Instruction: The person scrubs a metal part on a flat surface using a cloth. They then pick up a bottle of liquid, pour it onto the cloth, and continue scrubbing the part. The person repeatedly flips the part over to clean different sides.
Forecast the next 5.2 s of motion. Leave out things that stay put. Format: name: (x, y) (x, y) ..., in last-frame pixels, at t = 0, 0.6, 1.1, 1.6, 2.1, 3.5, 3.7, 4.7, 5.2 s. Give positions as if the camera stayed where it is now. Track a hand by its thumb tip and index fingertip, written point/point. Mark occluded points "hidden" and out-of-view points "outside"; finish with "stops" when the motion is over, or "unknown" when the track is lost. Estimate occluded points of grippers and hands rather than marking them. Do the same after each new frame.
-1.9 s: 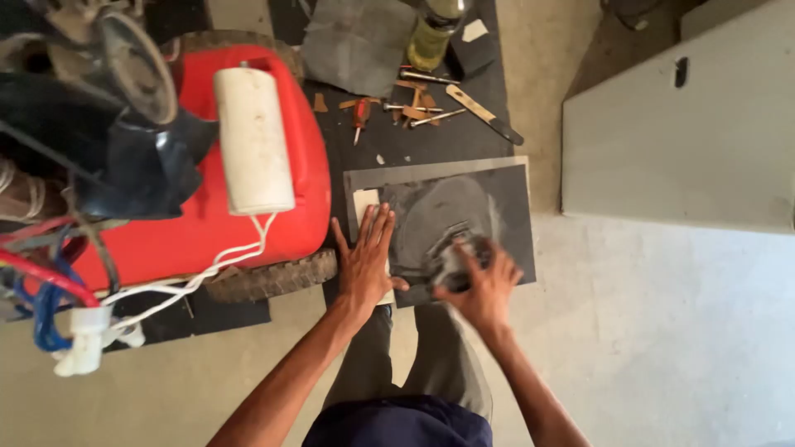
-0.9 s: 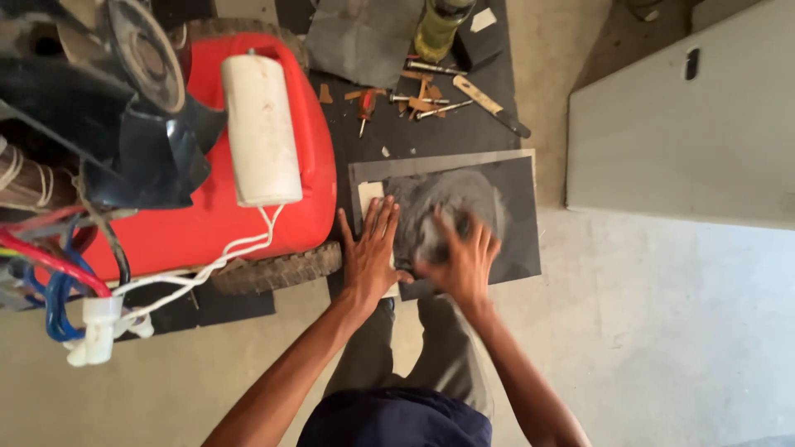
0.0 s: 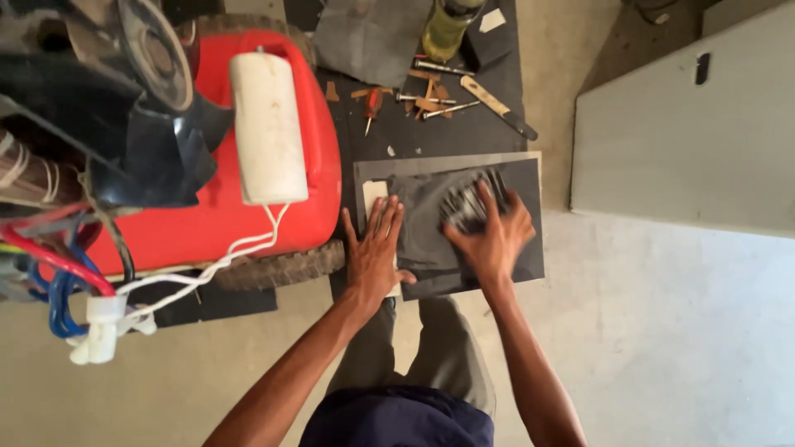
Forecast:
finned metal cylinder head: (475, 206) (469, 253) (457, 205) (443, 251) (483, 225) (478, 225) (444, 237) (446, 224) (479, 250)
right hand: (441, 231)/(480, 186) (446, 287)/(464, 234) (432, 232)/(460, 182) (423, 290)/(441, 235) (458, 250)/(489, 206) (451, 253)/(479, 206) (423, 267)/(443, 215) (420, 261)/(437, 205) (453, 285)/(474, 233)

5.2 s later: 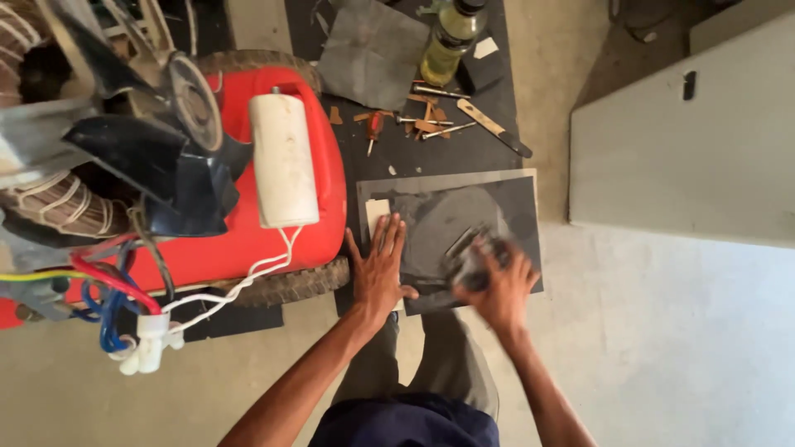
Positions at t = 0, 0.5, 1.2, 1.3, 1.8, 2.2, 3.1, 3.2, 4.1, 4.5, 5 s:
finned metal cylinder head: (479, 261) (453, 226) (457, 221) (446, 241) (480, 236) (488, 238) (443, 247) (463, 262) (471, 221) (474, 225) (452, 222)
right hand: (454, 296)/(474, 244) (427, 258)/(447, 207) (433, 247)/(458, 202) (424, 278)/(443, 226) (449, 271)/(476, 223) (463, 264)/(491, 221) (415, 279)/(432, 228) (438, 300)/(457, 250) (439, 248)/(474, 205) (445, 253)/(477, 209) (430, 252)/(458, 204)

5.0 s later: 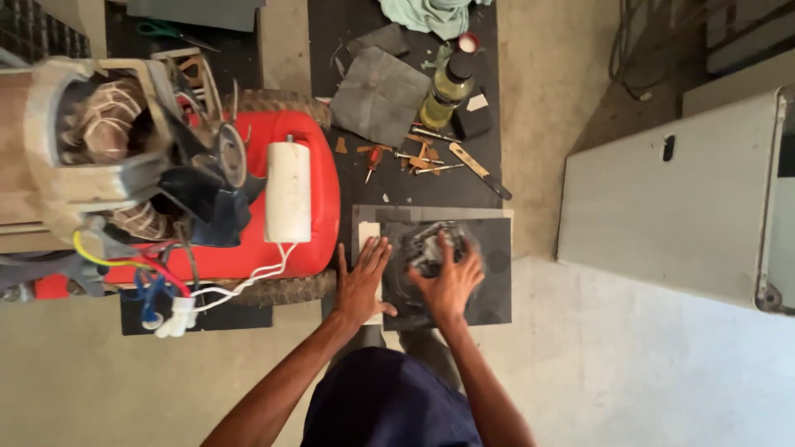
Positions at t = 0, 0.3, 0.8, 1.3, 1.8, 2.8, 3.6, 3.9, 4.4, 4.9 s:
finned metal cylinder head: (434, 250) (455, 264) (431, 255) (428, 288) (446, 284) (453, 294) (455, 294) (451, 298) (450, 297) (430, 286)
left hand: (394, 315)/(389, 248) (393, 313)/(389, 247) (395, 313)/(391, 246) (395, 311)/(390, 247) (395, 311)/(391, 246) (397, 310)/(390, 245) (443, 326)/(428, 257) (439, 305)/(427, 275) (439, 320)/(424, 263) (489, 333)/(468, 268)
right hand: (411, 275)/(440, 234) (430, 282)/(465, 247) (403, 278)/(430, 237) (401, 315)/(427, 272) (425, 302)/(461, 268) (500, 295)/(443, 281) (494, 291)/(452, 280) (496, 294)/(447, 284) (493, 294)/(450, 281) (484, 296)/(435, 276)

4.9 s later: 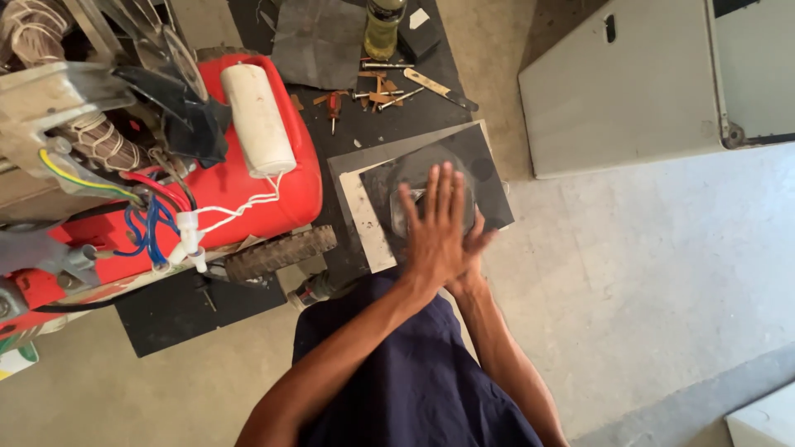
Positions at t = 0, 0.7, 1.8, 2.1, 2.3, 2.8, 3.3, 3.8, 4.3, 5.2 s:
finned metal cylinder head: (429, 209) (462, 205) (439, 208) (425, 184) (434, 210) (460, 205) (455, 192) (461, 187) stops
bottle of yellow liquid: (383, 26) (383, 26) (383, 26) (383, 26) (383, 26) (383, 26) (383, 26) (383, 26) (383, 26) (535, 64)
left hand: (497, 227)/(460, 173) (449, 226)/(412, 174) (402, 245)/(381, 186) (403, 248)/(380, 187) (403, 245)/(381, 184) (402, 246)/(379, 188) (403, 245)/(380, 187) (403, 245)/(380, 187) (405, 239)/(387, 188) (402, 213)/(396, 192)
right hand: (483, 200)/(430, 200) (495, 197)/(456, 188) (421, 233)/(453, 188) (398, 211)/(426, 170) (417, 243)/(435, 195) (487, 204)/(475, 200) (480, 178)/(472, 187) (487, 170)/(491, 174) (421, 86)/(456, 62) (484, 79)/(525, 41)

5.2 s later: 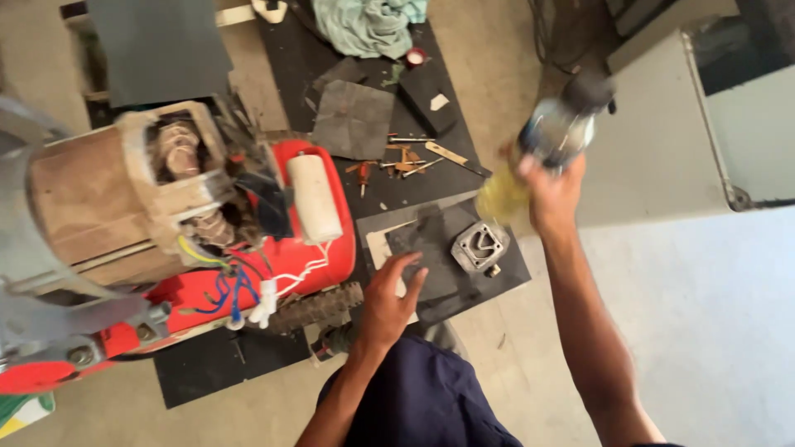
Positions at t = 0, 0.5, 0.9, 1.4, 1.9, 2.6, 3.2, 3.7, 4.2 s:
bottle of yellow liquid: (544, 147) (484, 327) (486, 328) (479, 323) (485, 317) (484, 309) (482, 300) (474, 297) (472, 296)
black bottle cap: (589, 92) (468, 315) (467, 315) (449, 311) (418, 285) (415, 259) (415, 259) (430, 268) (436, 275)
left hand: (427, 272)/(422, 252) (444, 327)/(485, 319) (442, 329)/(479, 307) (463, 318)/(444, 305) (424, 289)/(424, 274) (421, 280)/(434, 271) (432, 294)/(434, 272) (432, 279)/(432, 256) (437, 286)/(437, 264)
right hand: (500, 158)/(534, 128) (466, 349)/(478, 301) (466, 347)/(478, 301) (461, 344)/(470, 300) (467, 331)/(488, 296) (467, 326)/(488, 290) (468, 319)/(487, 282) (462, 316)/(478, 278) (464, 316)/(474, 275)

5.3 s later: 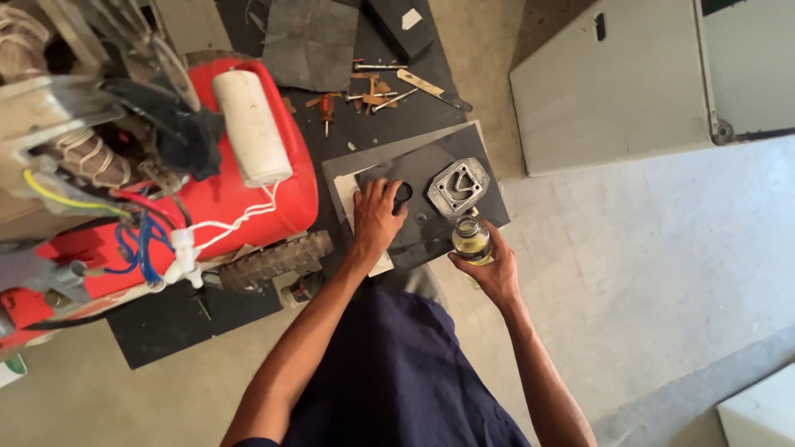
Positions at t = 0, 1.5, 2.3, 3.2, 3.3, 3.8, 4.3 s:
bottle of yellow liquid: (472, 242) (481, 245) (482, 247) (494, 254) (492, 253) (490, 251) (503, 254)
left hand: (404, 204)/(399, 183) (417, 213)/(413, 184) (403, 217)/(392, 192) (452, 247)/(462, 209) (448, 239)/(455, 202) (408, 219)/(399, 191) (455, 215)/(454, 177)
right hand: (449, 260)/(477, 223) (456, 261)/(486, 228) (458, 263)/(487, 231) (468, 268)/(500, 237) (467, 267)/(499, 237) (466, 265)/(497, 234) (478, 266)/(511, 238)

